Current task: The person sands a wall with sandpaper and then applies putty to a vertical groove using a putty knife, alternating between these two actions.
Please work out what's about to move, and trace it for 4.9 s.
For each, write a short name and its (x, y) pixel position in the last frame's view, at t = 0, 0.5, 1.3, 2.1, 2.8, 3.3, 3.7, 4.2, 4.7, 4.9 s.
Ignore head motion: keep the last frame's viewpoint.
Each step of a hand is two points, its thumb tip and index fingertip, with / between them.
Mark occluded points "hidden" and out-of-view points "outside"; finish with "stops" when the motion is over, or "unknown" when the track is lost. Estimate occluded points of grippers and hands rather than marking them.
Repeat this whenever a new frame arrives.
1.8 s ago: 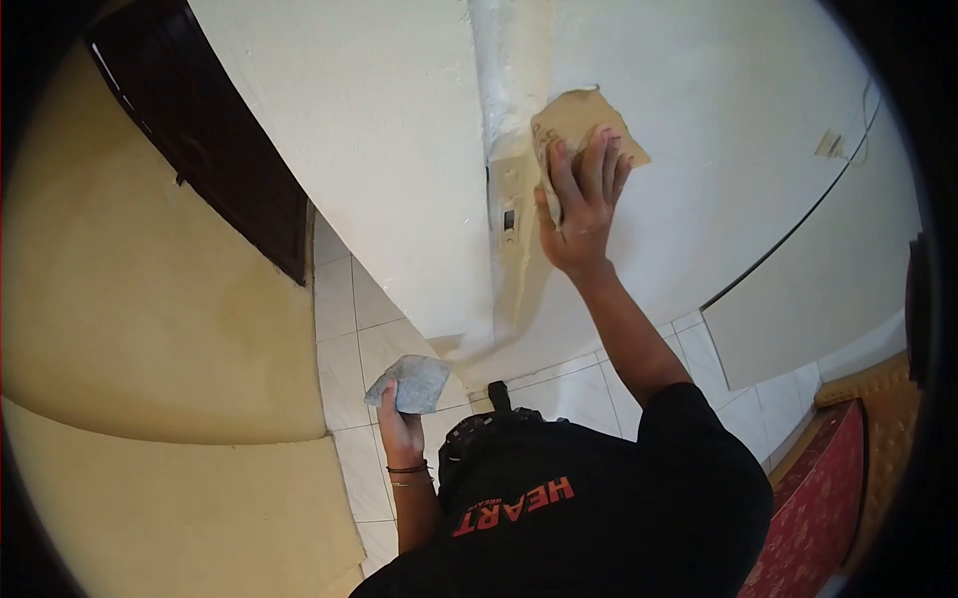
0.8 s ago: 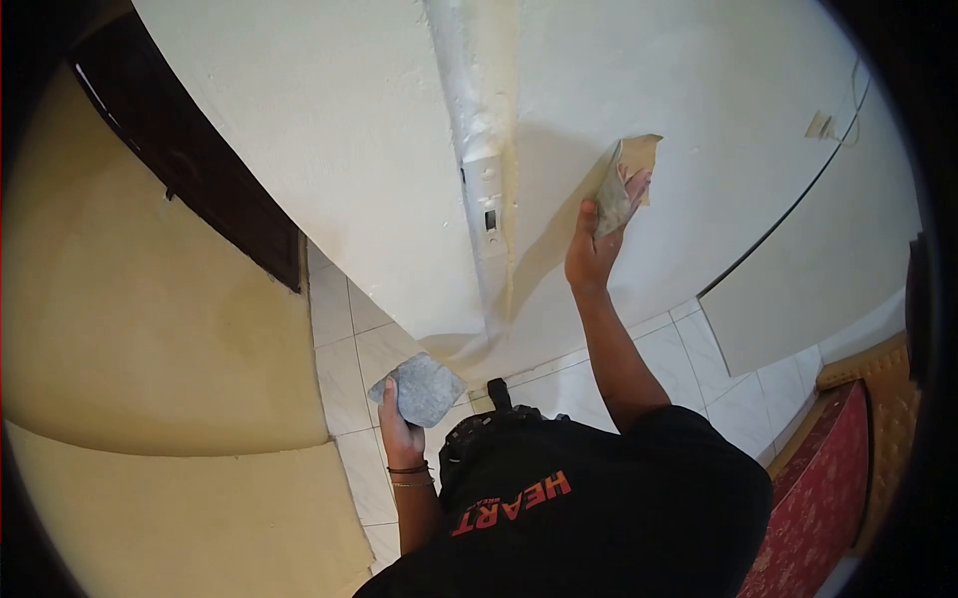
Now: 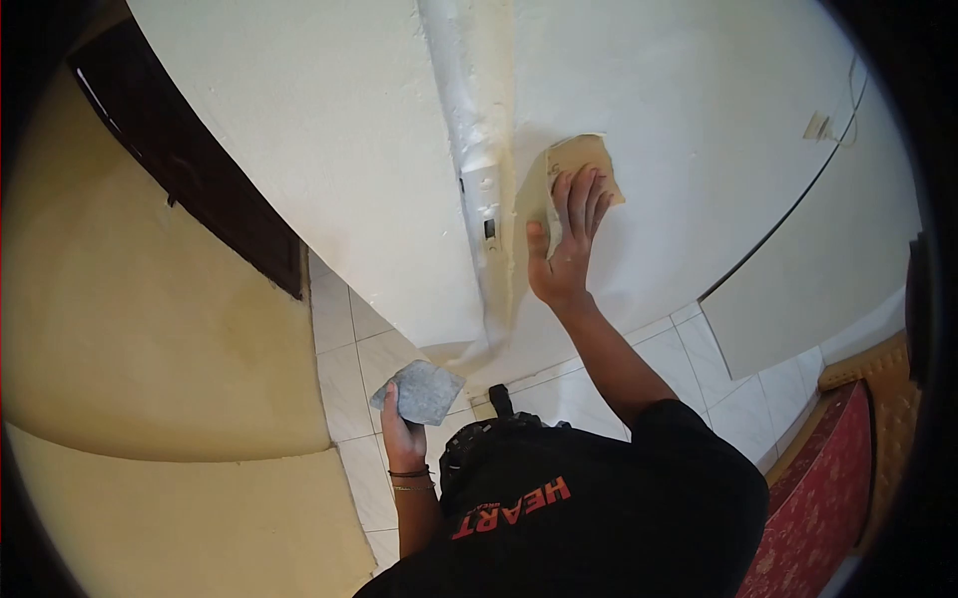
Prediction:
gray sandpaper sheet with curled tan backing: (581, 169) (650, 91) (638, 64) (555, 205) (583, 210) (572, 200) (450, 302) (413, 279) (439, 259) (437, 269)
right hand: (544, 208)/(585, 165) (583, 111)/(623, 71) (565, 95)/(602, 49) (530, 232)/(563, 191) (542, 233)/(571, 188) (531, 225)/(561, 183) (456, 327)/(454, 305) (406, 286)/(432, 296) (431, 260)/(447, 286) (430, 268)/(448, 291)

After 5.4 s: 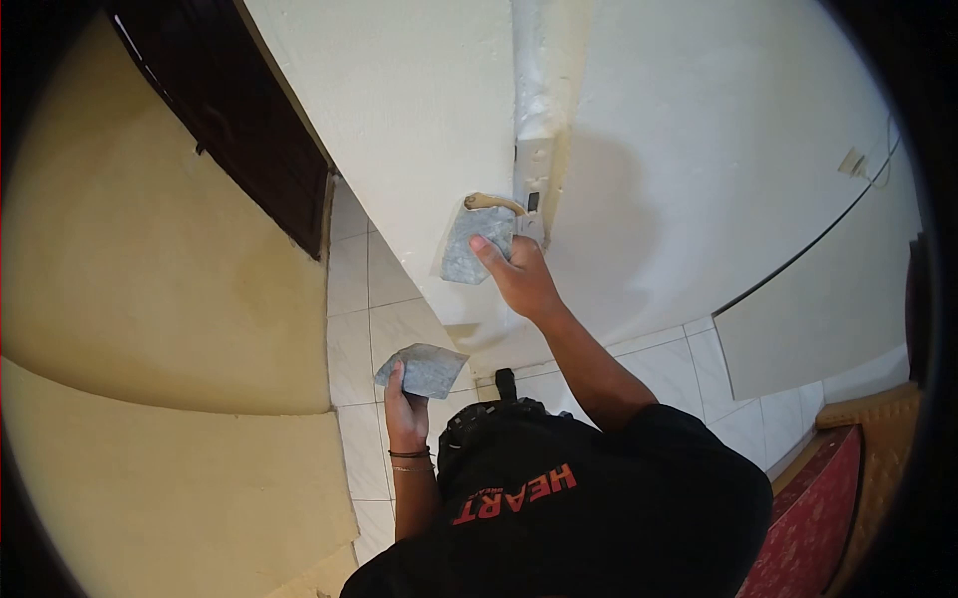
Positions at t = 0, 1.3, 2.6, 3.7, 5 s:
gray sandpaper sheet with curled tan backing: (479, 239) (424, 335) (447, 300) (453, 255) (443, 242)
blue-gray sandpaper sheet: (425, 369) (454, 380) (407, 361) (411, 365) (402, 365)
left hand: (396, 365)/(406, 353) (417, 375)/(424, 355) (409, 371)/(382, 350) (414, 370)/(407, 356) (404, 367)/(400, 356)
right hand: (470, 240)/(501, 275) (450, 352)/(448, 362) (453, 281)/(465, 292) (474, 245)/(473, 247) (457, 231)/(477, 263)

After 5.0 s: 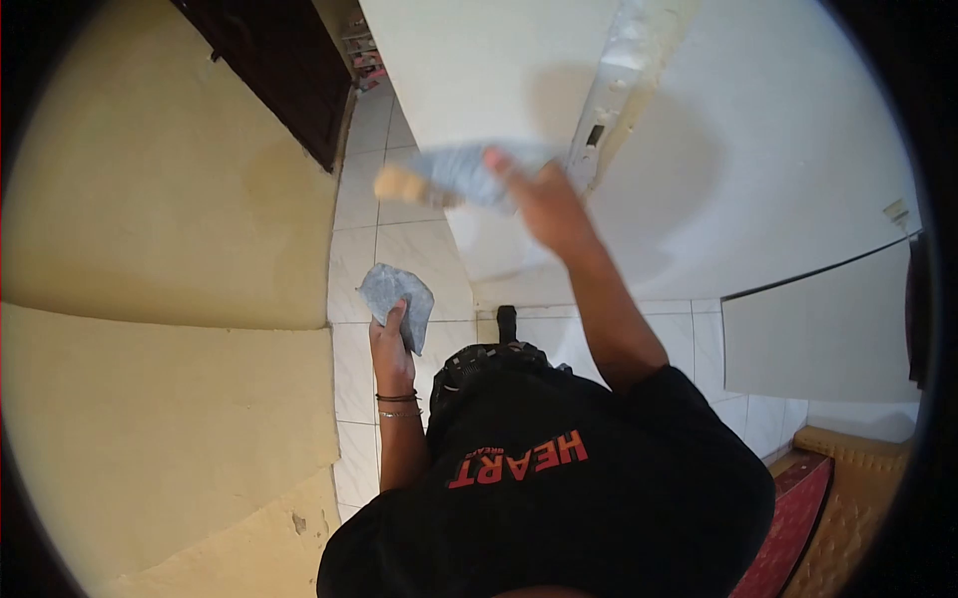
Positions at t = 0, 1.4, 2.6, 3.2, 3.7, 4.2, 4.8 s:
gray sandpaper sheet with curled tan backing: (461, 175) (470, 257) (473, 199) (471, 209) (495, 215) (486, 223) (487, 267)
right hand: (479, 166)/(496, 204) (471, 242)/(489, 244) (492, 197)/(510, 223) (475, 201)/(502, 226) (512, 196)/(521, 211) (505, 204)/(524, 222) (490, 254)/(512, 253)

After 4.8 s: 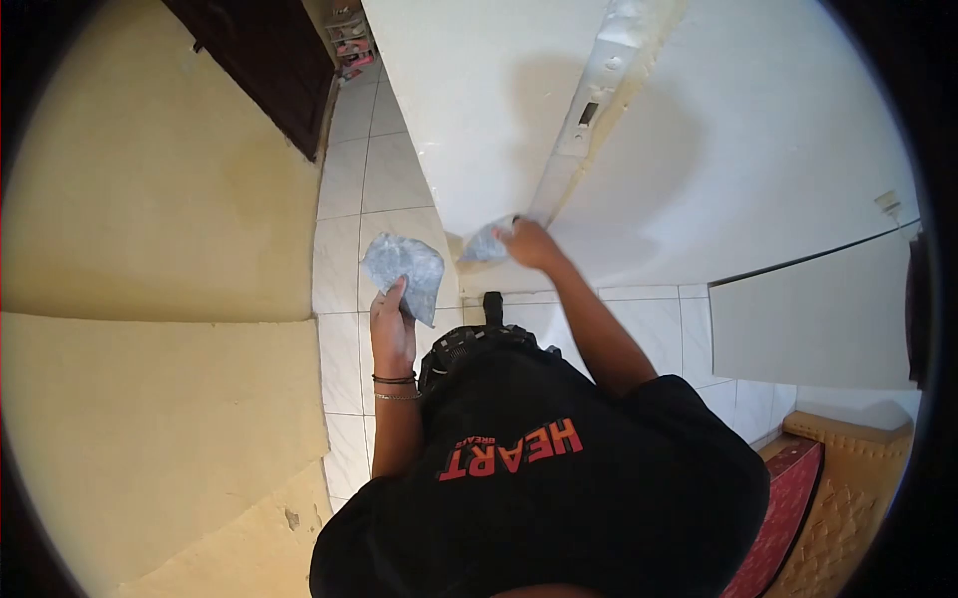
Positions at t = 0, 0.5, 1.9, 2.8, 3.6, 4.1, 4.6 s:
gray sandpaper sheet with curled tan backing: (486, 242) (466, 277) (406, 276) (404, 280) (412, 282) (416, 287) (429, 290)
blue-gray sandpaper sheet: (406, 274) (426, 283) (472, 246) (467, 163) (475, 133) (464, 155) (482, 151)
left hand: (400, 282)/(405, 266) (417, 283)/(431, 277) (383, 280)/(379, 279) (383, 286)/(372, 273) (389, 286)/(378, 273) (392, 283)/(379, 267) (396, 281)/(392, 265)
right hand: (490, 228)/(512, 228) (463, 302)/(452, 292) (472, 256)/(441, 282) (481, 135)/(445, 133) (475, 115)/(443, 115) (461, 129)/(453, 128) (493, 123)/(470, 123)

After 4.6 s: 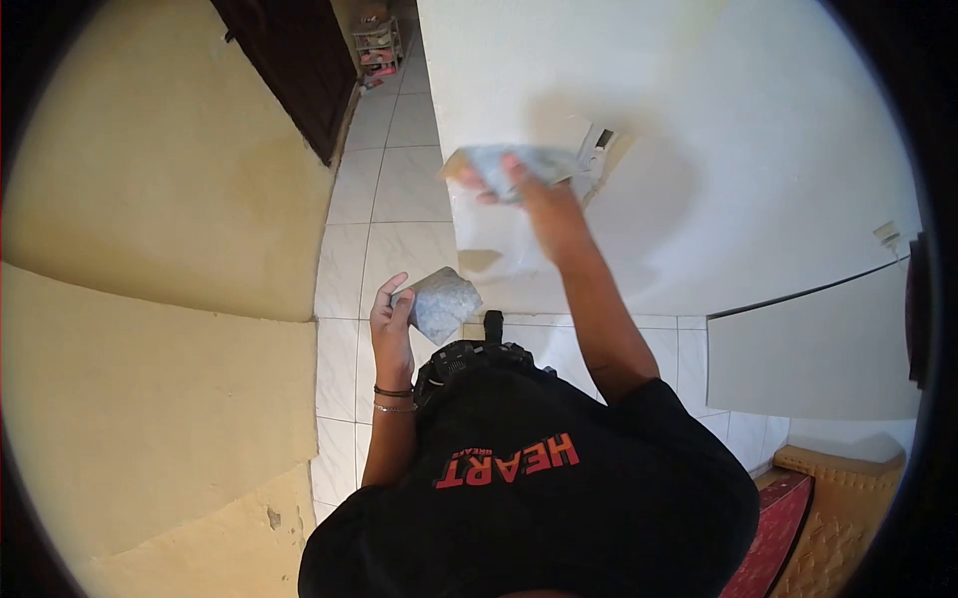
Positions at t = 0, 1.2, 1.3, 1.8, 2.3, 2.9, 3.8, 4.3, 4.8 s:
gray sandpaper sheet with curled tan backing: (440, 303) (437, 301) (437, 301) (440, 258) (433, 268) (445, 289) (441, 328) hidden hidden
blue-gray sandpaper sheet: (509, 170) (501, 159) (499, 159) (449, 285) (461, 278) (502, 209) (459, 287) (444, 275) (459, 283)
left hand: (409, 292)/(406, 275) (404, 292)/(405, 279) (404, 293)/(405, 279) (433, 306)/(426, 276) (414, 295)/(429, 294) (417, 292)/(417, 277) (409, 291)/(432, 293) (412, 292)/(425, 284) (415, 294)/(432, 293)
right hand: (524, 144)/(499, 142) (502, 141)/(479, 137) (502, 142)/(479, 139) (438, 288)/(435, 303) (464, 240)/(462, 279) (496, 194)/(490, 201) (453, 308)/(447, 297) (464, 276)/(466, 291) (470, 275)/(466, 291)

